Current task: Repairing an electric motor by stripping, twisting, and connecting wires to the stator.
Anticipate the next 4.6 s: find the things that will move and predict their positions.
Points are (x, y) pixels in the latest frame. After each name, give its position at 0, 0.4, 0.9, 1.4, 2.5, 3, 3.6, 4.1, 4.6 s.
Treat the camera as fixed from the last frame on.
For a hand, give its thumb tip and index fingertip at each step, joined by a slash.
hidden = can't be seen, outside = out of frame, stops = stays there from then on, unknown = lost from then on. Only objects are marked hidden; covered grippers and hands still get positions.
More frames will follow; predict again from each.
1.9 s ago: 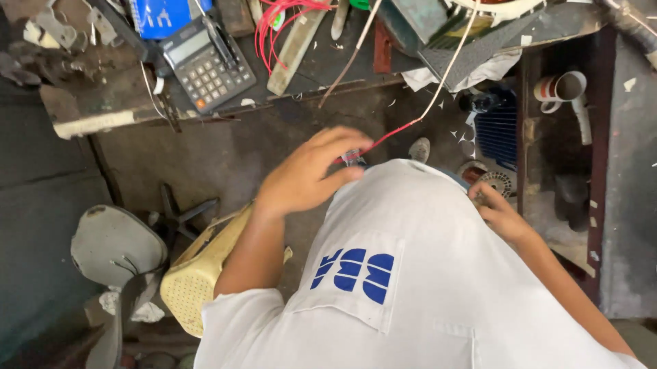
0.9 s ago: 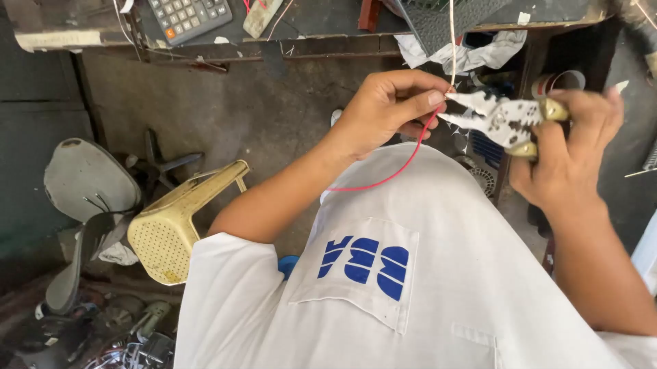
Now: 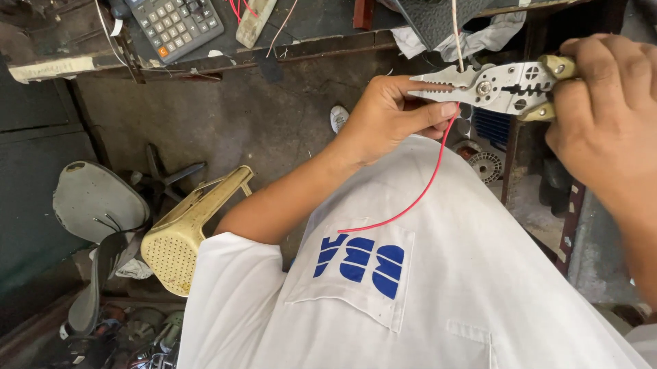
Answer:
wire stripper pliers with olive handles: (505, 88) (507, 88) (501, 112) (415, 80) (420, 91) (423, 83) (410, 74) (415, 81) (421, 80)
short red wire: (421, 196) (424, 197) (343, 181) (333, 201) (318, 230) (315, 213) (311, 202) (305, 209) (312, 209)
white sleeved stator lead wire: (456, 31) (454, 36) (431, 50) (423, 26) outside outside outside outside outside
left hand: (453, 112)/(459, 96) (451, 112)/(451, 102) (416, 99)/(419, 103) (397, 91)/(403, 99) (344, 65)/(350, 93) (322, 67)/(338, 77) (331, 55)/(331, 70) (334, 59)/(333, 77) (333, 66)/(345, 65)
right hand: (585, 78)/(578, 87) (572, 91)/(584, 45) (499, 138)/(523, 146) (404, 76)/(420, 84) (434, 107)/(454, 116) (455, 111)/(483, 114) (443, 106)/(474, 118) (444, 108)/(472, 116) (454, 110)/(485, 121)

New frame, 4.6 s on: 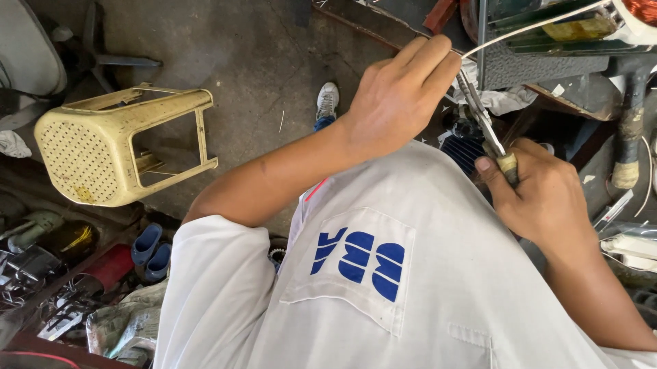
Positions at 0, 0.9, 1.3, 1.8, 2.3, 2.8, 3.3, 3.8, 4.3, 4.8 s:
wire stripper pliers with olive handles: (486, 123) (629, 217) (613, 212) hidden hidden hidden outside outside outside hidden
short red wire: (316, 189) (477, 228) (426, 135) (396, 79) (378, 100) stops
short red wire: hidden hidden hidden hidden hidden hidden hidden (549, 141) (419, 126) (416, 136)
white sleeved stator lead wire: (534, 26) (650, 101) (631, 133) (516, 21) (546, 35) stops
white sleeved stator lead wire: hidden outside outside outside outside outside outside (648, 74) (600, 115) (556, 101)
left hand: (428, 64)/(443, 71) (508, 111)/(500, 118) (488, 88)/(477, 97) (342, 109)/(347, 112) outside outside (465, 126)/(471, 119) (547, 146)/(548, 148) (525, 118)/(518, 123) (492, 122)/(520, 106)
right hand: (486, 161)/(504, 183) (589, 211)/(593, 222) (599, 201)/(596, 211) (467, 173)/(471, 166) (449, 148)/(446, 147) (454, 167)/(450, 167) outside (565, 132)/(572, 125) (595, 106)/(606, 93) (567, 83)/(570, 91)

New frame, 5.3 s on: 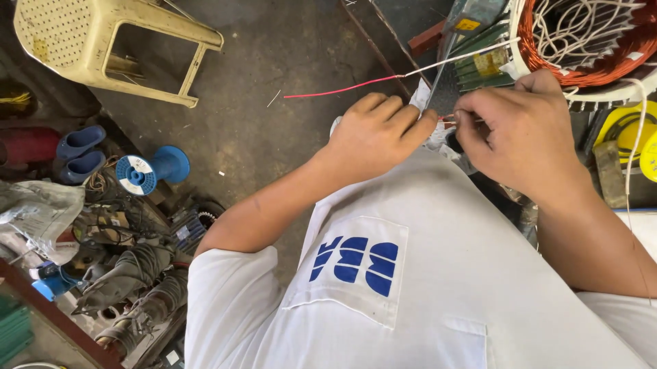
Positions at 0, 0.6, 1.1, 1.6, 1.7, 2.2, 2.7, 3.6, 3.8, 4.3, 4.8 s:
short red wire: (441, 120) (433, 134) (341, 117) (430, 129) (432, 130) (387, 118) (336, 104) (340, 117) (452, 121) (351, 94) (344, 178)
white sleeved stator lead wire: (451, 117) (448, 129) (555, 99) (559, 92) (560, 92) (554, 97) (513, 107) (459, 120) (461, 120) (473, 112) (465, 113)
left hand: (419, 113)/(423, 120) (423, 127)/(418, 133) (410, 127)/(417, 126) (426, 128)/(426, 133) (426, 130)/(425, 136) (435, 129)/(433, 135) (434, 129)/(434, 130) (439, 114)/(443, 119) (444, 115)/(443, 124) (450, 102)/(459, 105) (453, 115)/(448, 127)
right hand: (467, 107)/(465, 116) (450, 131)/(453, 120) (442, 118)/(446, 129) (443, 121)/(450, 129) (444, 122)/(449, 129) (448, 126)/(447, 119) (455, 135)/(458, 141) (464, 114)/(470, 120) (456, 126)/(472, 112) (479, 124)/(481, 124) (473, 119)/(474, 108)

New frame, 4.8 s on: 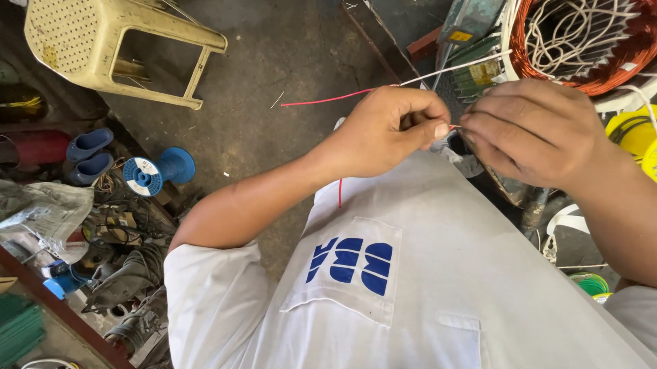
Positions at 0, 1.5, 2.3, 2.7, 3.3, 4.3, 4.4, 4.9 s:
short red wire: (340, 189) hidden (348, 128) (343, 147) (441, 150) (417, 147) (332, 148) (373, 146)
white sleeved stator lead wire: (457, 127) (476, 134) (469, 149) (570, 113) stops
left hand: (446, 127)/(442, 139) (438, 129)/(457, 127) (445, 149)/(440, 153) (451, 148)/(445, 157) (440, 151)/(432, 152) (459, 143)/(454, 140) (449, 169)/(434, 153) (443, 150)/(445, 152)
right hand: (465, 132)/(467, 120) (476, 137)/(481, 130) (481, 147)/(481, 145) (501, 138)/(481, 146) (473, 159)/(473, 145) (470, 149)/(469, 146) (468, 146)/(469, 147) (449, 155)/(450, 146)

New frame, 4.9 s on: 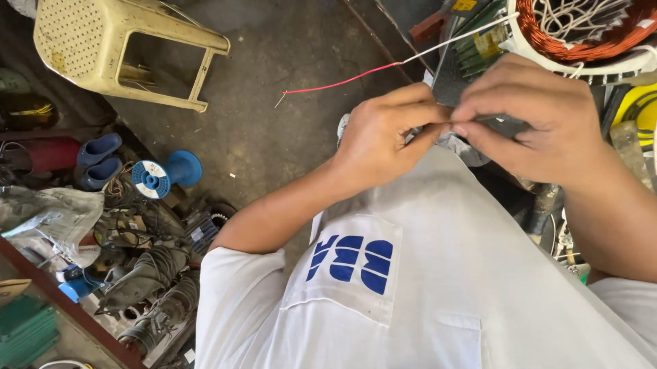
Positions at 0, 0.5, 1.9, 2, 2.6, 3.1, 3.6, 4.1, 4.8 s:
short red wire: (374, 120) (417, 116) (327, 80) (328, 80) (308, 110) (315, 97) (326, 115) (315, 142) (307, 128)
white sleeved stator lead wire: (575, 70) (532, 99) (460, 108) (462, 111) (449, 108) (508, 90) (494, 91) (489, 76) (486, 87)
left hand: (447, 121)/(449, 122) (456, 119)/(458, 120) (431, 99)/(422, 122) (434, 104)/(426, 121) (422, 109)/(420, 116) (426, 119)/(431, 121) (423, 127)/(427, 132) (417, 115)/(417, 111) (421, 123)/(420, 128)
right hand: (453, 125)/(454, 115) (465, 165)/(457, 151) (459, 108)/(443, 101) (459, 99)/(418, 93) (444, 86)/(457, 92) (443, 149)/(447, 147) (422, 114)/(421, 112) (445, 103)/(442, 70) (432, 133)/(433, 135)

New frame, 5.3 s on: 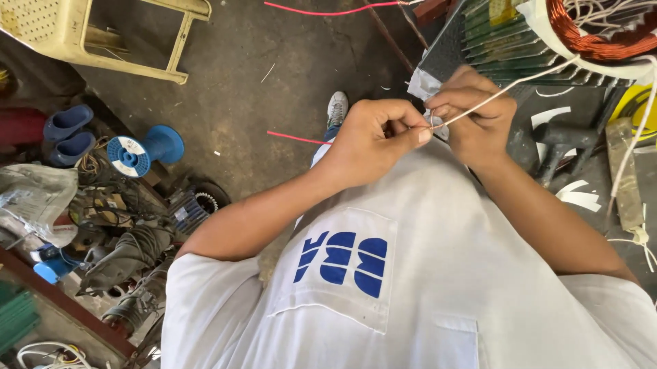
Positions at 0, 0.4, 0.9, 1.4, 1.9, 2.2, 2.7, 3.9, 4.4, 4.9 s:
short red wire: (306, 140) (311, 150) (305, 146) (304, 155) (306, 160) (308, 162) hidden hidden hidden (311, 137)
white sleeved stator lead wire: (505, 89) (507, 81) (508, 86) (509, 91) (511, 81) (451, 117) (512, 92) (510, 89) (508, 91) (456, 117)
left hand: (427, 130)/(429, 136) (429, 118)/(432, 115) (433, 123)/(431, 129) (432, 133)/(439, 133) (435, 116)/(441, 110) (436, 124)/(438, 124) (432, 123)/(432, 133) (438, 123)/(434, 128) (437, 136)/(441, 140) (422, 125)/(425, 133)
right hand: (431, 104)/(430, 102) (478, 107)/(490, 111) (455, 111)/(455, 120) (434, 110)/(433, 112) (488, 103)/(493, 96) (463, 103)/(457, 107) (443, 119)/(445, 124) (453, 124)/(464, 135) (438, 105)/(435, 102) (446, 111)/(430, 107)

